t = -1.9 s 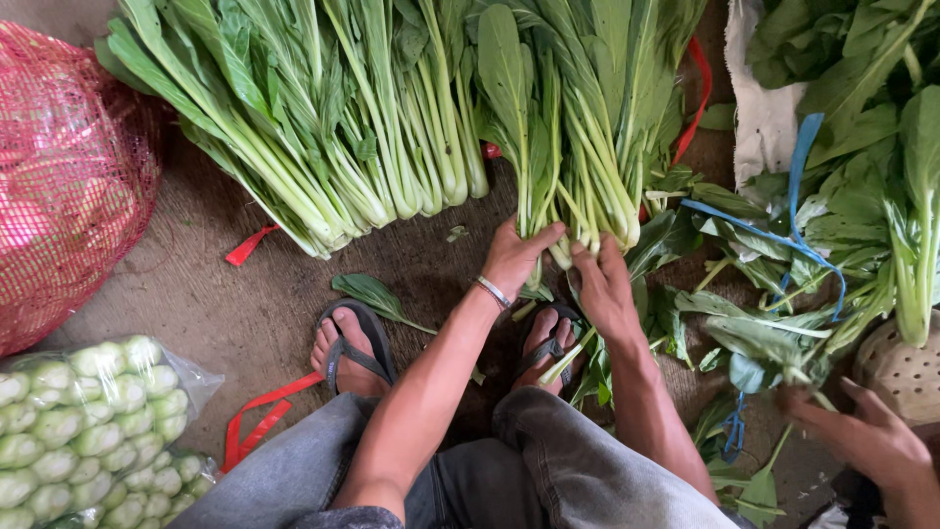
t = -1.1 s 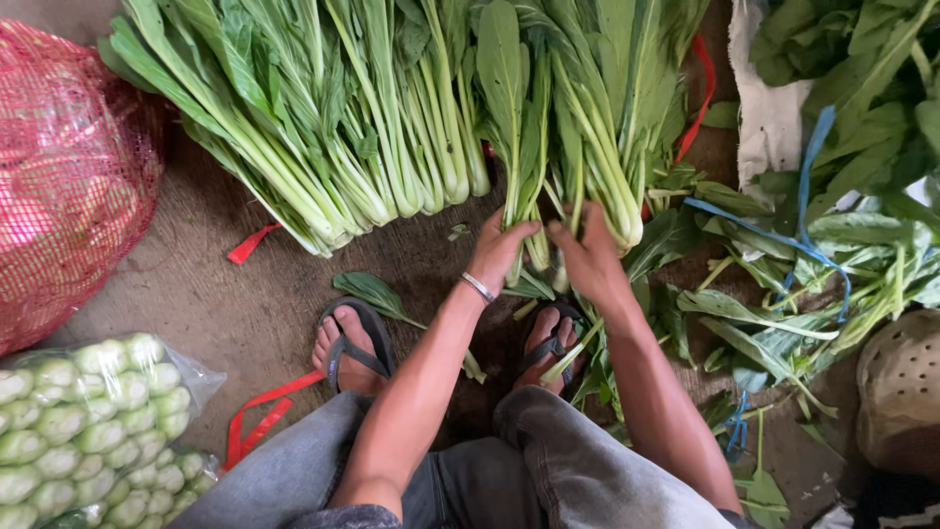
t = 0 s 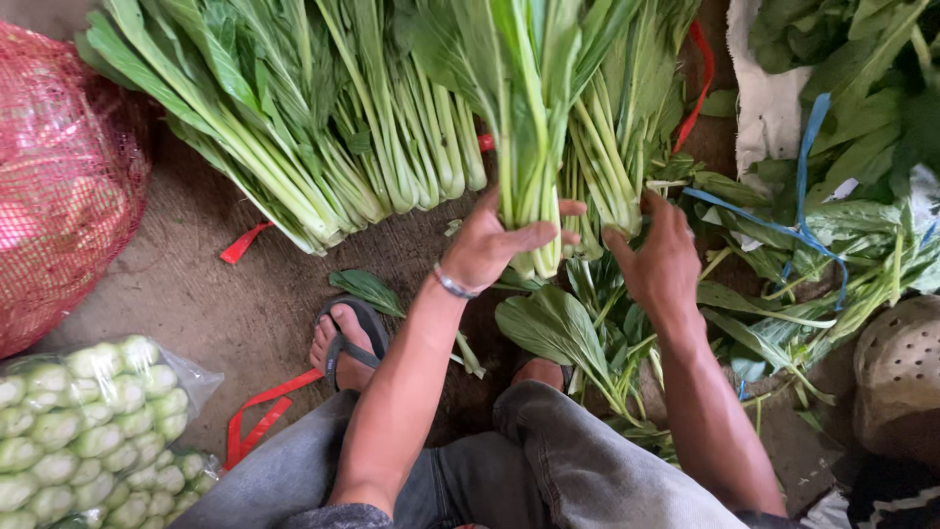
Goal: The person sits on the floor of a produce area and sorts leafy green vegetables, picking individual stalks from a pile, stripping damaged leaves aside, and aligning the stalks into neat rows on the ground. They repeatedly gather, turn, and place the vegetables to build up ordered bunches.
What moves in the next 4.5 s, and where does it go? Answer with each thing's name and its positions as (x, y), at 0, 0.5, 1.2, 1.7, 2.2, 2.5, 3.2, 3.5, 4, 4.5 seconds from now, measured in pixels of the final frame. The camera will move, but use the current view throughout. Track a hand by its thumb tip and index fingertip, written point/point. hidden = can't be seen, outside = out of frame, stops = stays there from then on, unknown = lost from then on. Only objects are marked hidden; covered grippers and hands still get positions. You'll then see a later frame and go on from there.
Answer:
bunch of leafy green stalks: (529, 118) (520, 142) (541, 129) (540, 135) (547, 134) (537, 132) (547, 119) (556, 256) (612, 280) (336, 22)
long-stemmed green leaf: hidden hidden hidden hidden (575, 142) (633, 172) (698, 186) stops
left hand: (550, 227)/(557, 174) (556, 215)/(537, 204) (565, 219)/(566, 214) (563, 212)/(566, 209) (567, 211)/(569, 209) (541, 194)/(580, 209) (567, 265)/(565, 223) (504, 261)/(504, 223) (530, 240)/(528, 218) (311, 199)/(302, 177)
right hand: (611, 238)/(654, 199) (577, 244)/(604, 218) (553, 258)/(575, 261) (567, 248)/(587, 250) (598, 266)/(604, 270) (662, 314)/(657, 316) (534, 225)/(563, 162) (496, 253)/(495, 223) (494, 216)/(492, 213) (297, 167)/(356, 166)

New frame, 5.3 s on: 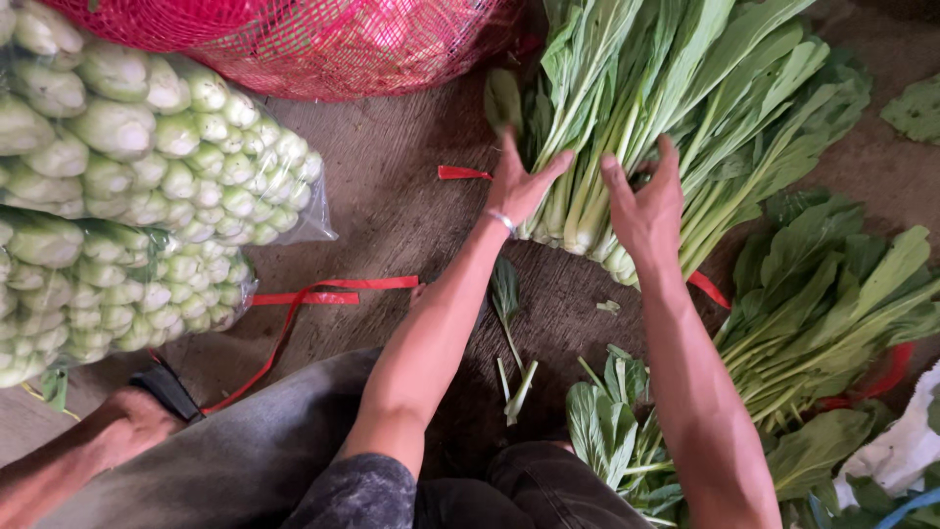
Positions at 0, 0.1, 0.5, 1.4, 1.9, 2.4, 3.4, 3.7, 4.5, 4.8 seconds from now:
bunch of leafy green stalks: (624, 118) (620, 114) (599, 123) (608, 112) (576, 148) stops
bunch of leafy green stalks: hidden hidden hidden hidden (765, 330) (765, 330) (737, 332) (738, 320) (706, 298) (725, 295)
left hand: (571, 151)/(503, 118) (567, 156)/(542, 124) (527, 144)/(510, 121) (562, 136)/(552, 101) (502, 127)/(485, 95) (678, 374)/(682, 357) (654, 362)/(657, 370) (663, 372)/(655, 362) (695, 365)/(690, 404) (725, 417)/(697, 415)
right hand: (604, 156)/(669, 133) (606, 157)/(650, 128) (617, 166)/(647, 131) (564, 186)/(597, 138) (631, 323)/(650, 308) (667, 419)/(687, 424) (705, 422)/(688, 393) (660, 404)/(686, 403) (639, 416)/(683, 431) (672, 429)/(693, 418)

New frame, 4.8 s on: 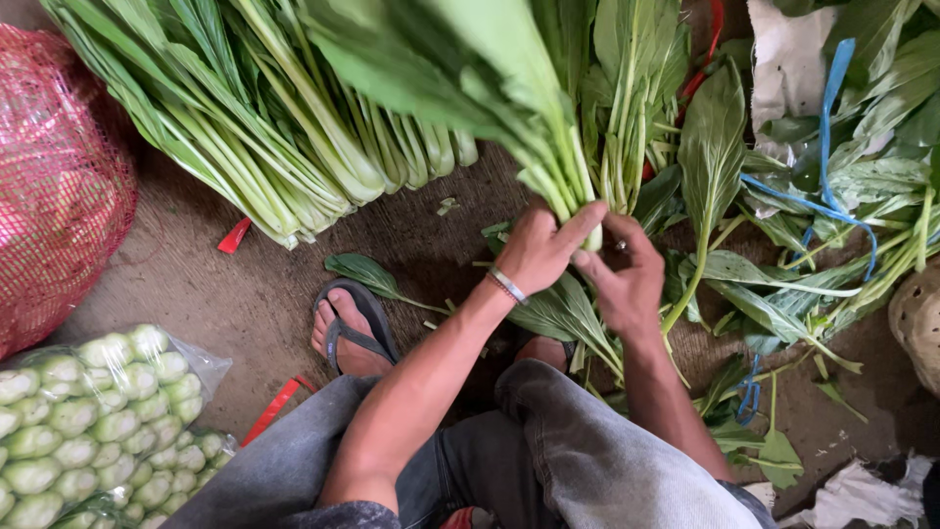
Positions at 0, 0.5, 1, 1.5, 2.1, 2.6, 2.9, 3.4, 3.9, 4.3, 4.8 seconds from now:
bunch of leafy green stalks: (507, 103) (522, 127) (535, 108) (508, 122) (557, 136) (552, 142) (526, 132) (538, 136) (521, 137) stops
long-stemmed green leaf: hidden (587, 97) (646, 120) (642, 136) stops
long-stemmed green leaf: hidden hidden hidden hidden hidden (639, 108) (639, 125) (659, 108) stops
long-stemmed green leaf: hidden hidden hidden hidden hidden hidden hidden (629, 86) (661, 97) (711, 94) (711, 94)
left hand: (595, 207)/(593, 215) (541, 196)/(527, 232) (554, 197)/(548, 174) (538, 202)/(543, 178) (580, 224)/(581, 209) (586, 218)/(585, 204) (565, 191)/(562, 192) (573, 214)/(569, 204) (563, 195)/(560, 195) (525, 198)/(554, 194) (528, 204)/(544, 202)
right hand: (573, 255)/(593, 221) (540, 260)/(562, 249) (658, 322)/(713, 314) (599, 205)/(640, 186) (572, 250)/(601, 240) (588, 265)/(614, 263) (615, 289)/(665, 280) (575, 236)/(592, 225) (585, 288)/(599, 277) (649, 276)/(677, 247) (529, 241)/(558, 212)

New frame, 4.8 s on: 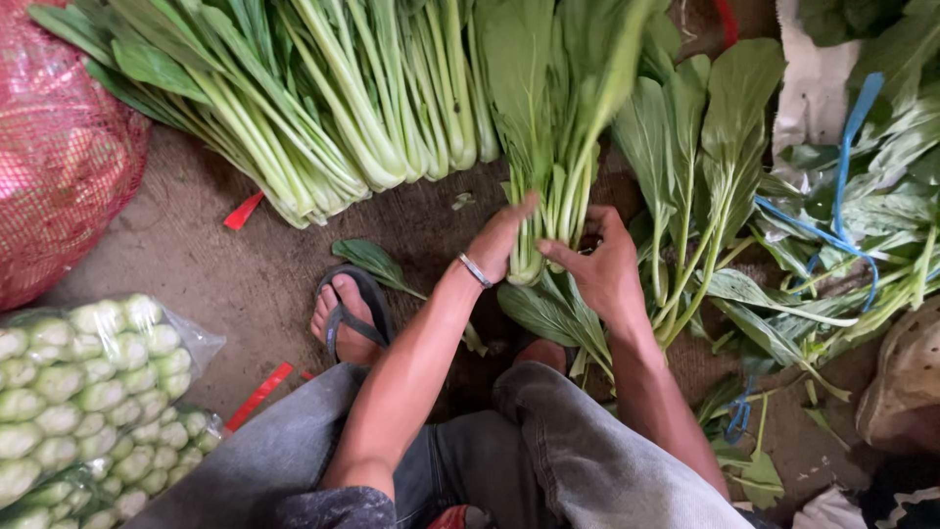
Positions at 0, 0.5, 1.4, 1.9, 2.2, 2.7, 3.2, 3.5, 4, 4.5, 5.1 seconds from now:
bunch of leafy green stalks: (543, 140) (552, 145) (663, 130) outside (300, 30) (293, 19) (264, 14) stops
left hand: (542, 206)/(557, 206) (570, 220)/(569, 210) (577, 217)/(574, 180) (454, 172)/(442, 150) (324, 165)/(276, 143) (330, 191)/(281, 170) (234, 236)/(251, 184) (266, 165)/(264, 138) (251, 131)/(251, 113) (210, 139)/(215, 135) (649, 16)/outside
right hand: (543, 243)/(573, 217) (566, 238)/(582, 228) (588, 218)/(588, 199) (479, 151)/(468, 139) (324, 170)/(328, 120) (357, 190)/(344, 147) (401, 352)/(396, 339) (369, 334)/(367, 315) (407, 225)/(406, 210) (511, 72)/(539, 25) outside

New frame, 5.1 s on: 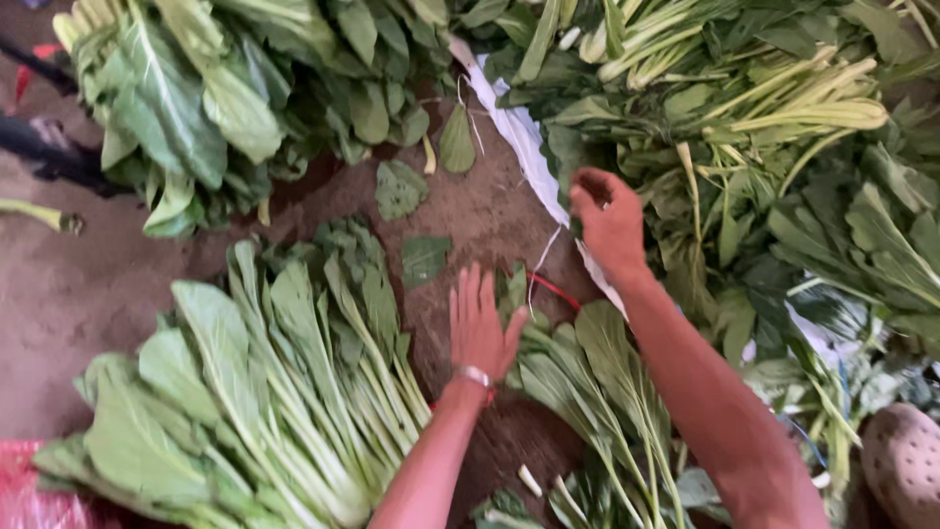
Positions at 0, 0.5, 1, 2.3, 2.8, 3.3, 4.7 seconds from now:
large bunch of untrimmed greens: (654, 37) (654, 37) outside outside outside (697, 160) (525, 324)
left hand: (519, 307)/(481, 266) (507, 278)/(469, 242) (513, 279)/(472, 248) (512, 283)/(473, 254) (512, 280)/(474, 250) (523, 226)/(501, 201) (552, 406)/(535, 377)
right hand: (574, 189)/(577, 173) (599, 41)/(608, 53) (607, 23)/(604, 31) outside (678, 24)/(637, 14) (761, 267)/(699, 240) (603, 388)/(579, 364)

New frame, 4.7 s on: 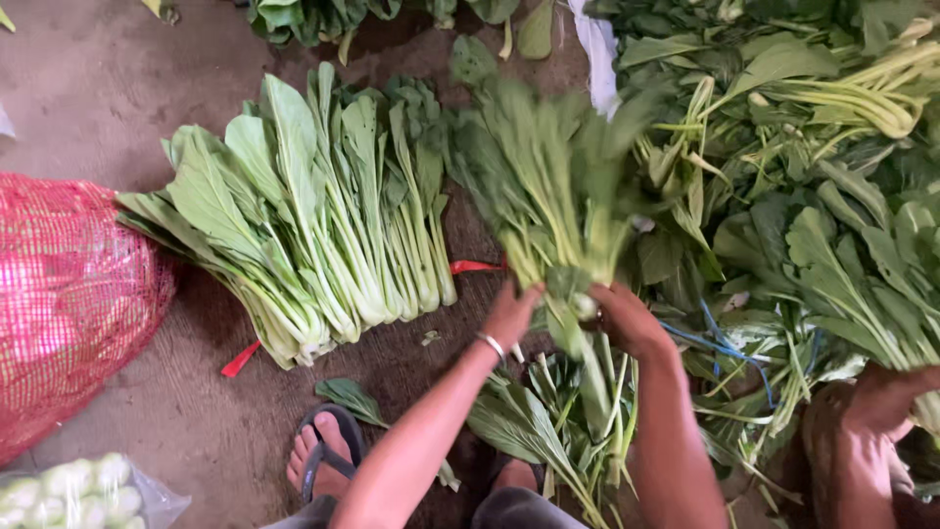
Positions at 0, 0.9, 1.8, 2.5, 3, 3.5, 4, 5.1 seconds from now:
large bunch of untrimmed greens: (561, 191) (552, 204) (526, 228) stops
small bunch of pale green stalks: hidden hidden (564, 240) (564, 240) (554, 223) (555, 220) (566, 228) (481, 250)
small dark green leaf: (350, 398) (350, 398) (350, 398) (393, 394) (434, 355) (386, 437) (386, 437) hidden
left hand: (554, 293)/(544, 271) (526, 321)/(508, 301) (553, 472)/(557, 452) (422, 435)/(437, 428) (510, 409)/(531, 373) (475, 477)/(471, 474) (525, 321)/(526, 313) (462, 290)/(507, 292)
right hand: (606, 278)/(589, 263) (557, 356)/(581, 321) (608, 470)/(615, 439) (607, 475)/(597, 424) (563, 317)/(586, 272) (564, 318)/(586, 283) (575, 324)/(603, 264) (516, 358)/(527, 319)

